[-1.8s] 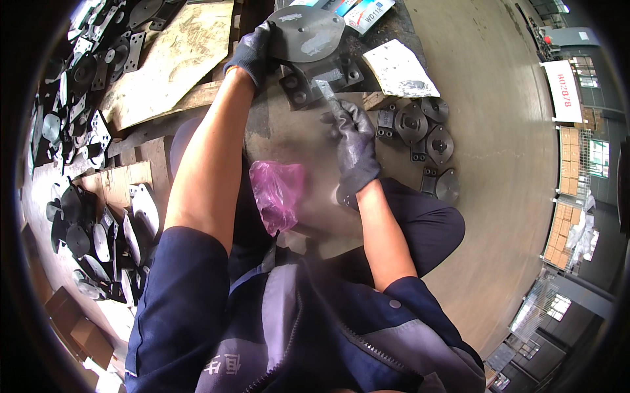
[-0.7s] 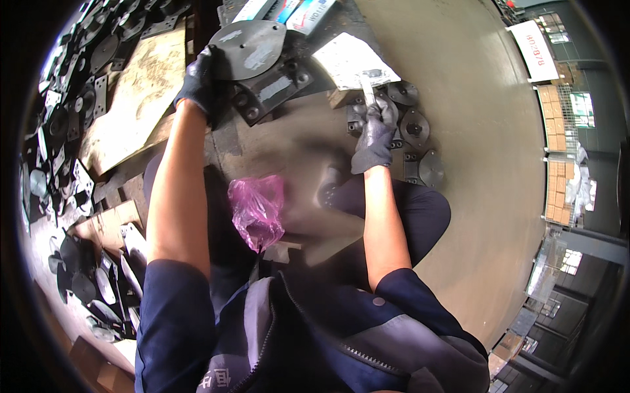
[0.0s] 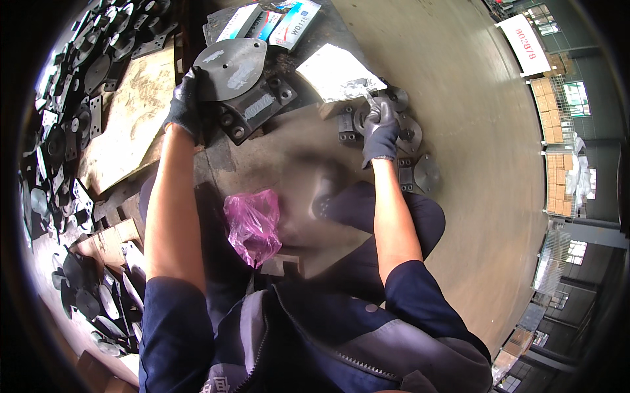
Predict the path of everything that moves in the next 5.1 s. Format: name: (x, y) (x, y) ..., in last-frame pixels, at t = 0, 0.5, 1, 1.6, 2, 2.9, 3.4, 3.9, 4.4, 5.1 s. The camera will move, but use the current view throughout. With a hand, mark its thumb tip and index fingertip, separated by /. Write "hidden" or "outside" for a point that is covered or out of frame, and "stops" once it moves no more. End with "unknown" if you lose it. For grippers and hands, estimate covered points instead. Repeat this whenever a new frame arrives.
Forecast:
metal bracket with oval plate and gray paste patches: (239, 84) (233, 85) (226, 88) (228, 88) (228, 89) (228, 89) (228, 90) (224, 92) stops
narrow metal scraper: (370, 100) (351, 101) (290, 100) (289, 105) (283, 102) (269, 118) (284, 106) (285, 104) (282, 116) (290, 104)
right hand: (379, 109)/(377, 102) (355, 112)/(351, 107) (305, 123)/(292, 104) (303, 116)/(297, 107) (301, 113)/(295, 109) (279, 135)/(276, 123) (296, 128)/(294, 114) (295, 126)/(294, 111) (295, 134)/(287, 127) (299, 121)/(297, 113)

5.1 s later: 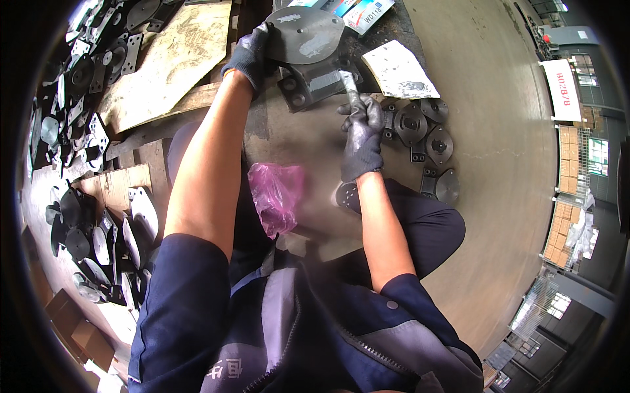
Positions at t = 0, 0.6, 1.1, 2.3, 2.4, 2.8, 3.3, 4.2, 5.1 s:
metal bracket with oval plate and gray paste patches: (310, 53) (317, 50) (300, 63) (129, 300) (135, 309) (131, 309) stops
narrow metal scraper: (350, 87) (378, 86) (400, 86) (473, 50) (458, 48) (463, 53) (436, 59) (457, 69) (470, 79)
left hand: (265, 23)/(275, 38) (285, 47)/(278, 45) (288, 42)/(293, 49) (130, 300)/(135, 301) (137, 304)/(143, 305) (130, 304)/(137, 306) (110, 207)/(101, 198) (305, 199)/(303, 194) (304, 208)/(295, 204)
right hand: (355, 106)/(355, 98) (366, 92)/(353, 81) (394, 90)/(385, 77) (461, 86)/(456, 65) (467, 60)/(456, 56) (467, 65)/(455, 62) (434, 66)/(429, 61) (458, 77)/(452, 71) (469, 86)/(462, 80)

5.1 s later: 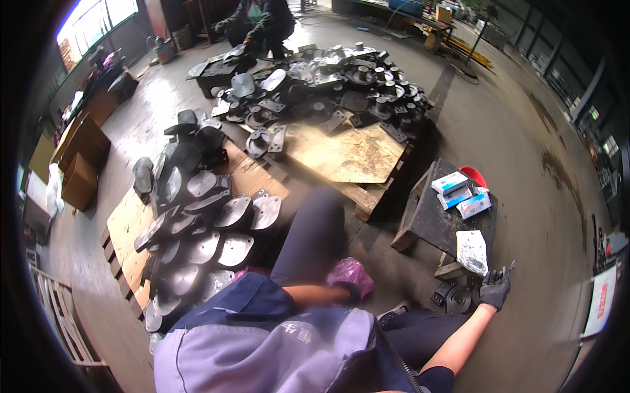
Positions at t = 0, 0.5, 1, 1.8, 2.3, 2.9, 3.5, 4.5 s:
narrow metal scraper: (511, 267) (515, 268) (518, 273) (506, 256) (502, 249) (503, 257) (500, 254) (502, 259)
metal bracket with oval plate and drilled base: (326, 111) (326, 111) (331, 112) (339, 138) (350, 152) (349, 159) (357, 141) (342, 146)
left hand: (354, 307)/(348, 302) (407, 185)/(411, 175) (334, 135)/(325, 122) (346, 162)/(332, 157) (346, 193)/(342, 174) (332, 176)/(331, 176) (344, 132)/(341, 135) (330, 169)/(328, 161)
right hand: (508, 272)/(506, 268) (511, 276)/(511, 270) (512, 284)/(513, 279) (502, 264)/(502, 262) (499, 257)/(499, 255) (500, 265)/(500, 262) (497, 262)/(497, 260) (499, 268)/(498, 265)

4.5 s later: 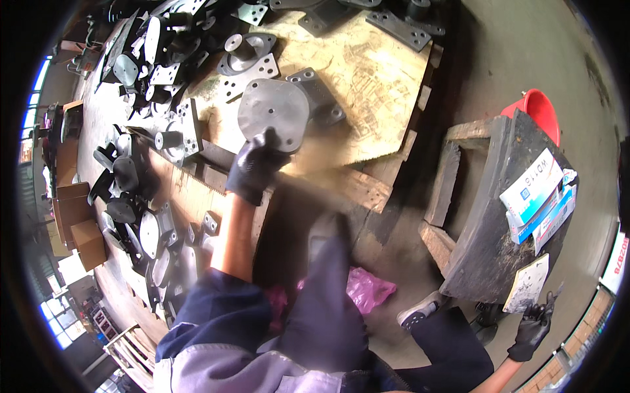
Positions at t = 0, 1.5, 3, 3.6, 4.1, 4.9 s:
narrow metal scraper: (557, 292) (561, 288) (525, 315) (522, 299) (520, 298) (519, 289)
metal bracket with oval plate and drilled base: (285, 111) (280, 121) (486, 272) (477, 258) (483, 270) (486, 278)
left hand: (286, 152)/(277, 137) (249, 142)/(240, 136) (490, 223)/(477, 199) (483, 202)/(461, 188) (491, 216)/(470, 195) (499, 215)/(475, 200)
right hand: (549, 309)/(551, 294) (551, 306)/(554, 290) (518, 326)/(515, 322) (517, 310)/(520, 302) (517, 307)/(517, 302) (518, 295)/(516, 291)

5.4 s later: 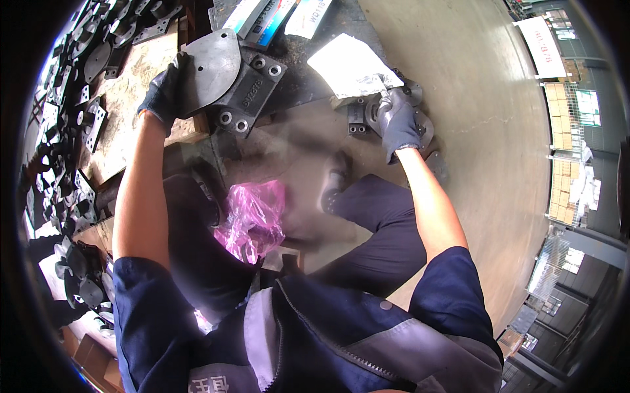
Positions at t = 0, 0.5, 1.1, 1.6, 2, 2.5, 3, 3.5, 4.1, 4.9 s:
narrow metal scraper: (382, 88) (384, 88) (279, 82) (253, 99) (263, 94) (262, 87) (255, 99) (257, 91) (271, 80) (277, 89)
left hand: (180, 58)/(192, 64) (180, 65)/(190, 63) (191, 52)/(199, 67) stops
right hand: (387, 96)/(388, 91) (385, 94)/(379, 92) (314, 92)/(295, 77) (277, 88)/(263, 83) (294, 82)/(271, 77) (308, 77)/(277, 71) (288, 92)/(264, 86) (294, 81)/(270, 76) (304, 88)/(287, 72) (289, 104)/(285, 89)

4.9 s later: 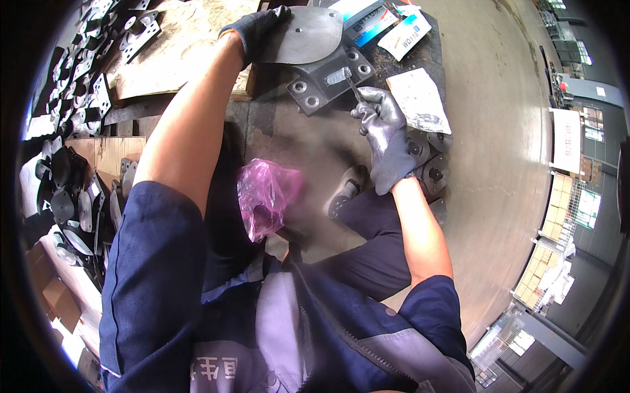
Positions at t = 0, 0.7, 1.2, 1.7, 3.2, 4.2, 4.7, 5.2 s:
narrow metal scraper: (354, 89) (334, 94) (443, 136) (437, 137) (354, 81) (351, 90) (333, 97) (353, 85)
metal bracket with oval plate and drilled base: (311, 51) (309, 51) (305, 50) (297, 51) (311, 51) stops
left hand: (290, 16)/(287, 23) (283, 11)/(285, 25) (283, 17)/(277, 26) (278, 32)/(270, 16) (285, 13)/(281, 27) (289, 15)/(287, 28) (290, 14)/(285, 28) (290, 17)/(277, 28)
right hand: (359, 108)/(362, 94) (346, 113)/(346, 101) (443, 147)/(441, 139) (438, 150)/(439, 146) (390, 121)/(393, 110) (358, 107)/(360, 96) (351, 118)/(348, 106) (366, 101)/(361, 98)

